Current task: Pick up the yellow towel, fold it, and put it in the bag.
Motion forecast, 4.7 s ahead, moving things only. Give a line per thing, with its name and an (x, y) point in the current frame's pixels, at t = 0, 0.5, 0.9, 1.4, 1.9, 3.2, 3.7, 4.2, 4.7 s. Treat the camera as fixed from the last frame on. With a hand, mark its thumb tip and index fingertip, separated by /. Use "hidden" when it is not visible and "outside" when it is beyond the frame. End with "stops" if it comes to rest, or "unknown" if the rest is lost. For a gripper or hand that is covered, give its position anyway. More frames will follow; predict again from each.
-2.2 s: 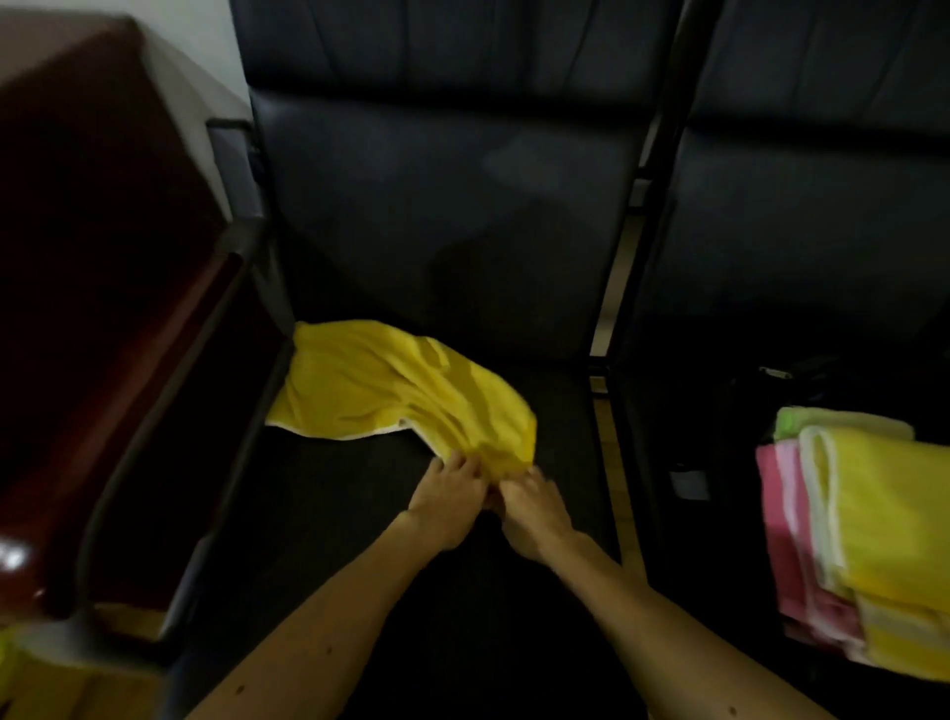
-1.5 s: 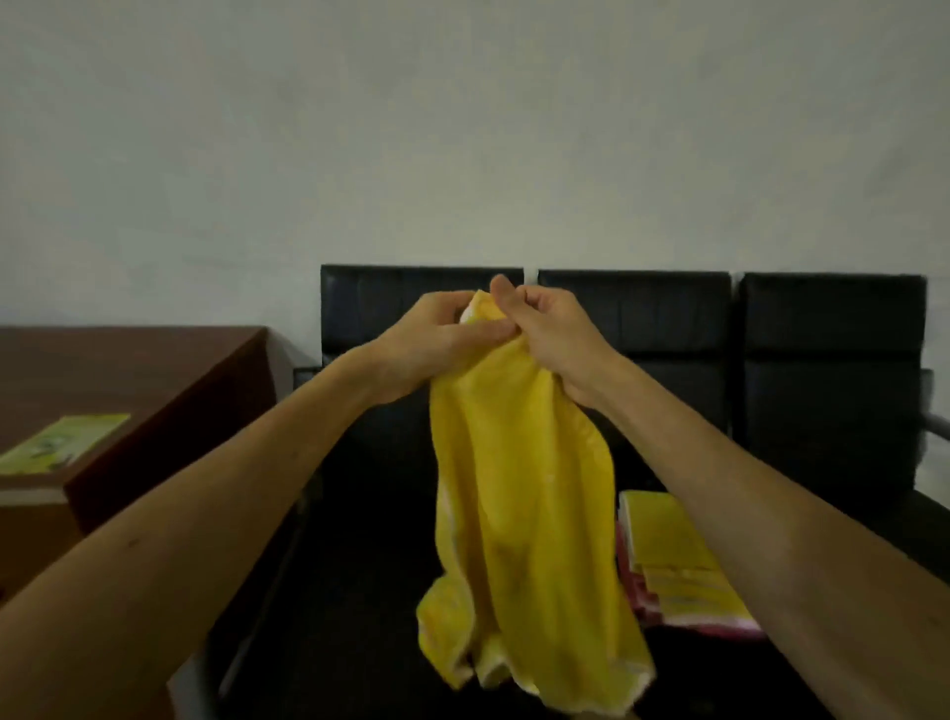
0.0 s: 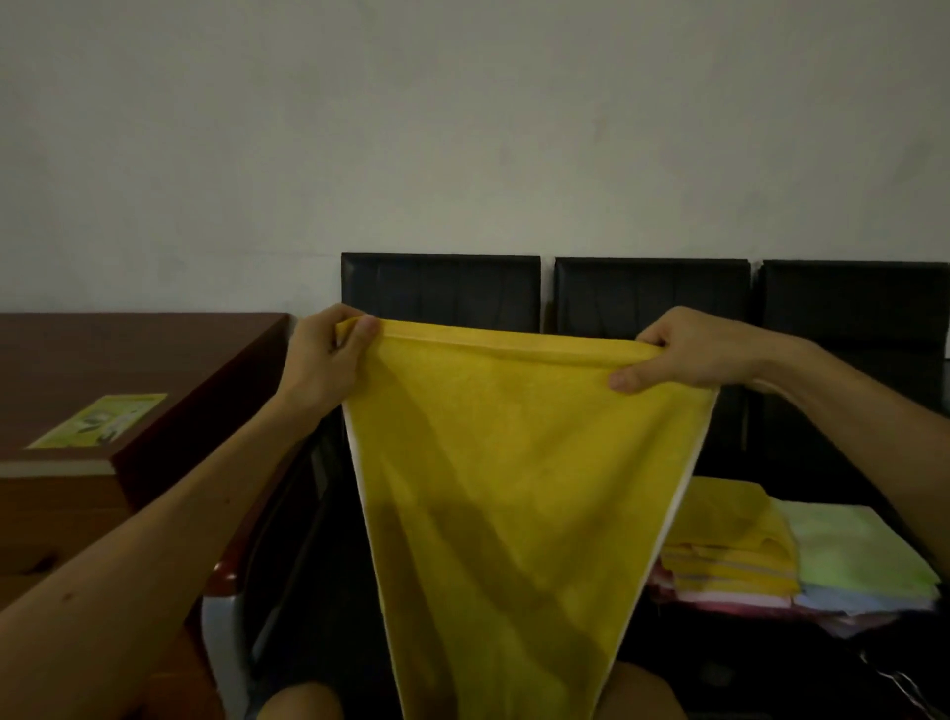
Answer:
yellow towel with white trim: (512, 505) (503, 520) (505, 534) (500, 535) (479, 510) (478, 536) (511, 617) (517, 612) (491, 609)
left hand: (373, 314)/(377, 323) (410, 318)/(412, 331) (500, 321)/(509, 338) (543, 364)/(537, 345) (476, 321)/(481, 331) (463, 365)/(467, 373) (394, 492)/(471, 514) (485, 585)/(507, 614) (436, 496)/(452, 505)
right hand: (608, 379)/(622, 382) (565, 363)/(558, 384) (511, 322)/(518, 358) (516, 335)/(501, 354) (516, 363)/(537, 357) (529, 560)/(482, 536) (531, 489)/(503, 491) (547, 484)/(533, 497) (544, 526)/(529, 528)

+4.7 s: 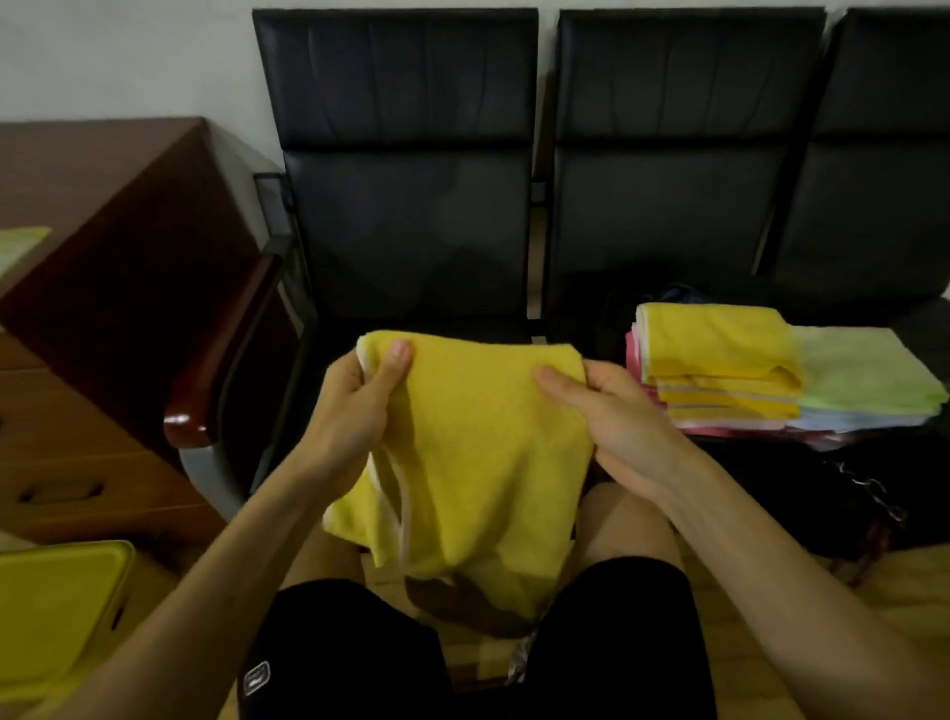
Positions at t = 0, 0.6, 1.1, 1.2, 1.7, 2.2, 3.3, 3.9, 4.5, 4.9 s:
yellow towel with white trim: (475, 460) (452, 401) (468, 380) (475, 383) (486, 387) (485, 324) (505, 395) (497, 391) (534, 362) (650, 386)
left hand: (402, 340)/(424, 349) (442, 280)/(377, 228) (423, 277)/(411, 229) (430, 297)/(414, 239) (433, 278)/(412, 250) (409, 169)/(408, 171) (461, 353)/(456, 283) (440, 299)/(442, 271) (498, 322)/(490, 276) (668, 289)/(662, 272)
right hand: (538, 370)/(519, 371) (526, 269)/(559, 249) (546, 322)/(540, 265) (557, 317)/(551, 274) (567, 288)/(576, 296) (518, 410)/(514, 349) (572, 387)/(540, 299) (552, 330)/(589, 254) (595, 341)/(619, 307) (755, 413)/(741, 378)

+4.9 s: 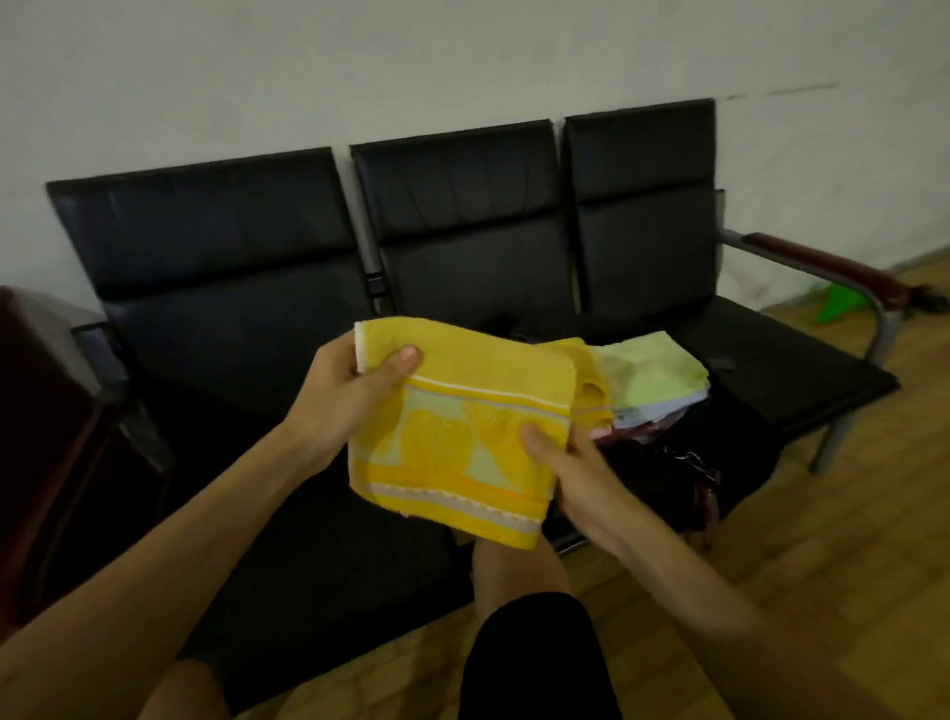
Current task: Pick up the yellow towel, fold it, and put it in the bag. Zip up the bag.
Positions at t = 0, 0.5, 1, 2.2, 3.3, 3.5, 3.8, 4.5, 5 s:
yellow towel with white trim: (460, 430) (619, 321) (625, 329) (611, 354) (631, 310) stops
black duffel bag with grey straps: (675, 460) (675, 460) (675, 460) (643, 334) (629, 377) (629, 370) (623, 366) (627, 381) (635, 388)
left hand: (415, 352)/(419, 339) (579, 303)/(564, 305) (592, 353)/(573, 359) (646, 292)/(646, 301) (662, 394)/(664, 394) (629, 498)/(632, 469) (589, 451)/(585, 453) (600, 418)/(596, 417) (698, 385)/(682, 403)
right hand: (519, 430)/(516, 404) (665, 310)/(669, 305) (648, 350)/(659, 344) (610, 366)/(621, 368) (753, 361)/(766, 339) (741, 349)/(760, 333) (726, 331)/(745, 327) (666, 444)/(684, 456) (693, 451)/(692, 444)

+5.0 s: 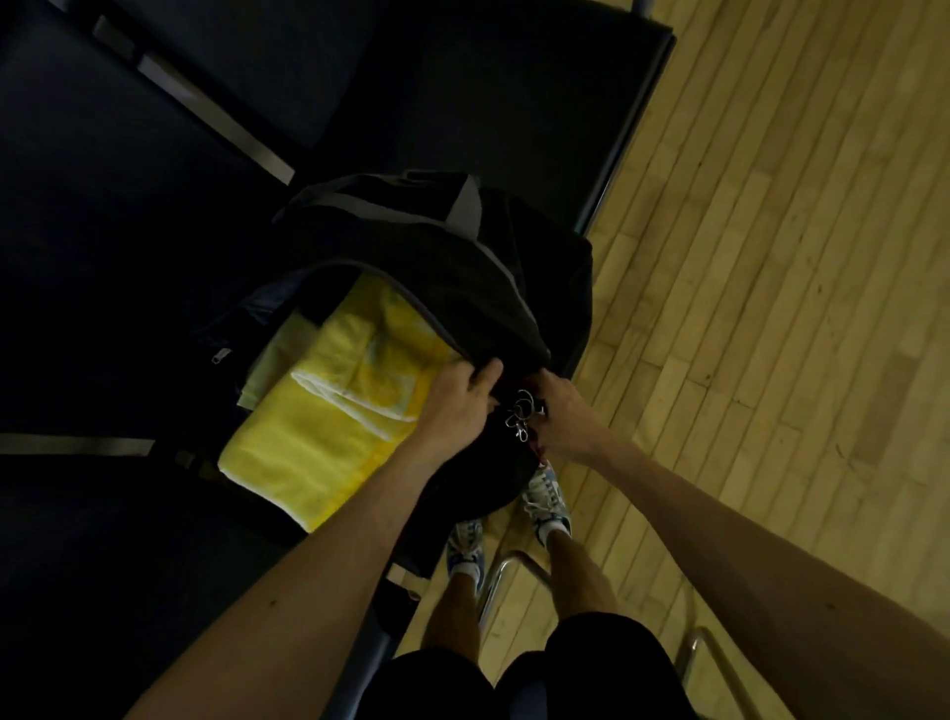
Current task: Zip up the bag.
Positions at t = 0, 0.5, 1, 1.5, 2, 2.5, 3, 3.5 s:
black duffel bag with grey straps: (423, 327) (431, 325) (410, 323) (413, 338) (375, 333) (385, 340) (381, 339) (347, 329)
left hand: (501, 358)/(495, 392) (512, 384)/(498, 416) (505, 412)/(506, 417) (390, 454)/(395, 472) (365, 422)/(374, 447) (202, 444)/(223, 465) (133, 405)/(117, 428) (65, 277)/(48, 264)
right hand: (527, 416)/(521, 395) (555, 410)/(547, 423) (520, 396)/(543, 424) (590, 341)/(589, 373) (430, 440)/(422, 389) (476, 384)/(493, 381) (320, 422)/(335, 411) (224, 338)/(249, 338)

